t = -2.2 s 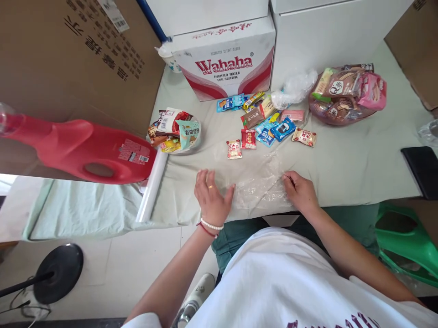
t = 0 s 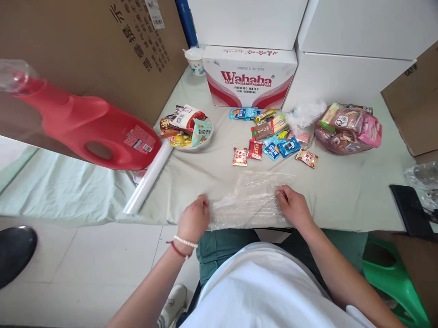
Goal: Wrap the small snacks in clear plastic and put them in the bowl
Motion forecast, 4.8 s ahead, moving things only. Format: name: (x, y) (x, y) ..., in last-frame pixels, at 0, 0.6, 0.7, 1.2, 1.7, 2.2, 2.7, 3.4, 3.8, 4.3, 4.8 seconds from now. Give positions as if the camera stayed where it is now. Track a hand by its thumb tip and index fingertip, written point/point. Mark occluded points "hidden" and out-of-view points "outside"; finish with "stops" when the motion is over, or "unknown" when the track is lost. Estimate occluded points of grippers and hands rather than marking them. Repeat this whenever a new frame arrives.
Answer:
clear plastic wrap sheet: (245, 200) (251, 203) (252, 202) (255, 192) (255, 194) (251, 197) stops
beige wafer packs with green ends: (277, 124) (277, 124) (277, 124) (277, 124) (277, 124) (276, 125) (280, 128) (327, 160) (322, 181) (335, 174) (272, 191)
left hand: (205, 206)/(207, 203) (244, 193)/(233, 189) (242, 188)/(230, 182) (235, 181)/(235, 175) (240, 196)/(241, 177) (238, 195)/(238, 176) (237, 194)/(238, 176) (237, 193)/(237, 176) (237, 193)/(238, 175) (239, 193)/(238, 176) (236, 190)/(238, 174)
right hand: (278, 192)/(275, 192) (278, 188)/(277, 192) (283, 188)/(281, 193) (282, 185)/(279, 188) (299, 174)/(296, 177) (275, 128)/(271, 122) (282, 129)/(279, 120) (334, 168)/(340, 160) (317, 189)/(323, 179) (326, 184)/(330, 168) (274, 203)/(270, 185)

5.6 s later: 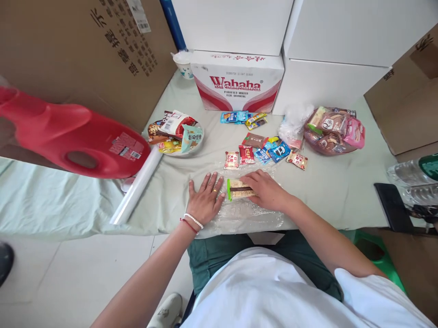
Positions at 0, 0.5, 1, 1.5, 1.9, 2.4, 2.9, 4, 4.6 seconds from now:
clear plastic wrap sheet: (245, 206) (245, 206) (245, 202) (242, 199) (241, 188) (240, 186) (244, 190) (251, 186) (238, 183)
beige wafer packs with green ends: (242, 189) (242, 193) (246, 191) (246, 191) (246, 191) (246, 191) (244, 190) (251, 186) (238, 183)
left hand: (224, 194)/(223, 178) (224, 195)/(224, 178) (218, 192)/(220, 177) (215, 219)/(221, 202) (212, 186)/(213, 191) (219, 187)/(201, 167) (213, 187)/(215, 185) (245, 190)/(247, 180) (215, 204)/(221, 197)
right hand: (250, 198)/(239, 182) (249, 200)/(239, 186) (267, 230)/(262, 217) (268, 194)/(261, 193) (270, 176)/(267, 175) (236, 167)/(230, 159) (252, 204)/(237, 199) (263, 183)/(262, 184) (232, 195)/(237, 179)

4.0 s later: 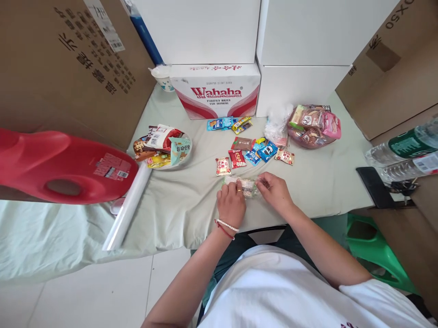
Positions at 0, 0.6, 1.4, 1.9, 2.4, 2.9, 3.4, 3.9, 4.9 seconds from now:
clear plastic wrap sheet: (245, 187) (233, 186) (243, 196) (357, 93) hidden hidden hidden hidden hidden
beige wafer packs with green ends: (245, 187) (233, 186) (242, 197) (357, 94) (341, 104) (327, 114) stops
clear plastic wrap sheet: hidden hidden hidden hidden hidden (273, 123) (263, 199) (247, 196) (245, 195)
left hand: (240, 192)/(241, 181) (212, 210)/(218, 202) (243, 197)/(241, 194) unknown
right hand: (256, 182)/(256, 183) (228, 198)/(231, 182) (244, 203)/(245, 184) (358, 87)/(354, 85) unknown

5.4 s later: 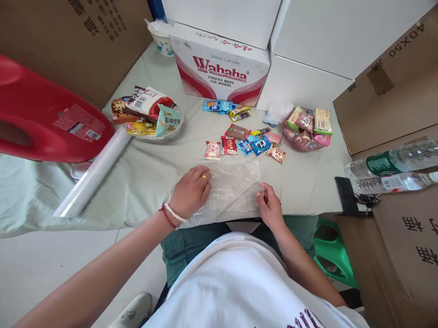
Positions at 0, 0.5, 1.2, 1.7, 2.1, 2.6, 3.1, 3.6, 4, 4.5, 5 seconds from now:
clear plastic wrap sheet: (231, 190) (231, 193) (226, 193) (226, 193) (226, 193) (226, 193) (226, 193) (226, 193) (226, 193) (220, 189) (220, 186)
yellow snack sticks: (240, 113) (240, 113) (240, 113) (241, 118) (253, 118) (247, 142) (248, 177) (218, 181) (220, 182) (225, 181) (225, 181)
left hand: (208, 184)/(214, 178) (213, 186)/(209, 165) (204, 186)/(205, 167) (204, 186)/(205, 167) (204, 185)/(204, 167) (206, 186)/(205, 169) (200, 189)/(200, 172) (201, 190)/(201, 173) (201, 191)/(200, 173) (194, 189)/(195, 172) (184, 208)/(194, 188)
right hand: (258, 193)/(257, 185) (260, 180)/(261, 175) (259, 133)/(258, 134) (244, 122)/(243, 116) (258, 125)/(254, 116) (252, 149)/(252, 138) (250, 183)/(249, 176) (226, 191)/(220, 175) (231, 176)/(229, 178) (237, 202)/(234, 192) (253, 196)/(245, 196)

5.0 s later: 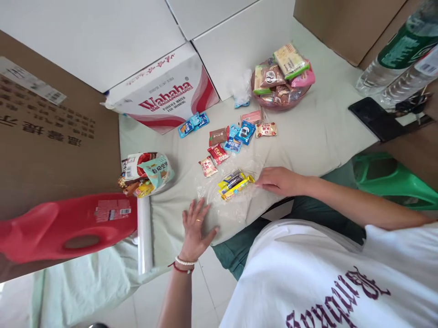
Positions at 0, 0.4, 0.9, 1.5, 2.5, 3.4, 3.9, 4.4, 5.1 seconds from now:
clear plastic wrap sheet: (229, 193) (229, 191) (229, 188) (222, 186) (227, 189) (236, 185) (220, 187) (215, 183) (231, 198)
yellow snack sticks: (235, 184) (235, 184) (235, 184) (235, 184) (227, 188) (232, 184) (217, 187) (213, 184) (230, 197)
left hand: (214, 225)/(212, 206) (202, 204)/(207, 202) (219, 209)/(220, 209) (187, 209)/(185, 200) (201, 196)/(198, 200) (243, 195)/(233, 182) (239, 205)/(236, 189) (205, 218)/(202, 215) (222, 195)/(215, 192)
right hand: (260, 186)/(255, 190) (253, 171)/(249, 176) (251, 172)/(251, 175) (231, 162)/(226, 156) (240, 196)/(232, 199) (255, 177)/(254, 174) (215, 183)/(217, 183) (216, 195)/(216, 189) (222, 192)/(223, 185)

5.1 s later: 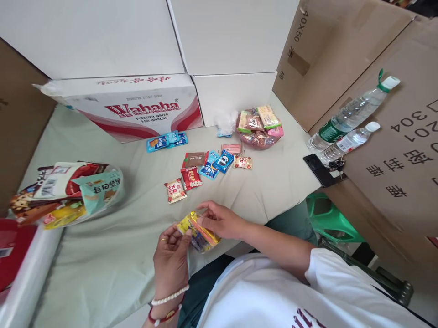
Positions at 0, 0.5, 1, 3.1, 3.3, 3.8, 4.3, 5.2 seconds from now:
clear plastic wrap sheet: (198, 232) (251, 105) hidden hidden hidden hidden hidden hidden
yellow snack sticks: (198, 232) (250, 105) hidden (250, 115) stops
crumpled clear plastic wrap: hidden hidden hidden (239, 209) (244, 209) (264, 194) (255, 197) (240, 206)
crumpled clear plastic wrap: hidden hidden hidden (231, 216) (221, 215) (209, 173) (209, 135) (209, 135)
left hand: (189, 229)/(179, 224) (163, 251)/(161, 245) (170, 255)/(172, 249) (229, 228)/(227, 216) (216, 224)/(211, 217) (210, 182)/(202, 178) (247, 215)/(233, 192) (224, 224)/(217, 223)
right hand: (191, 226)/(193, 216) (255, 98)/(253, 95) unknown

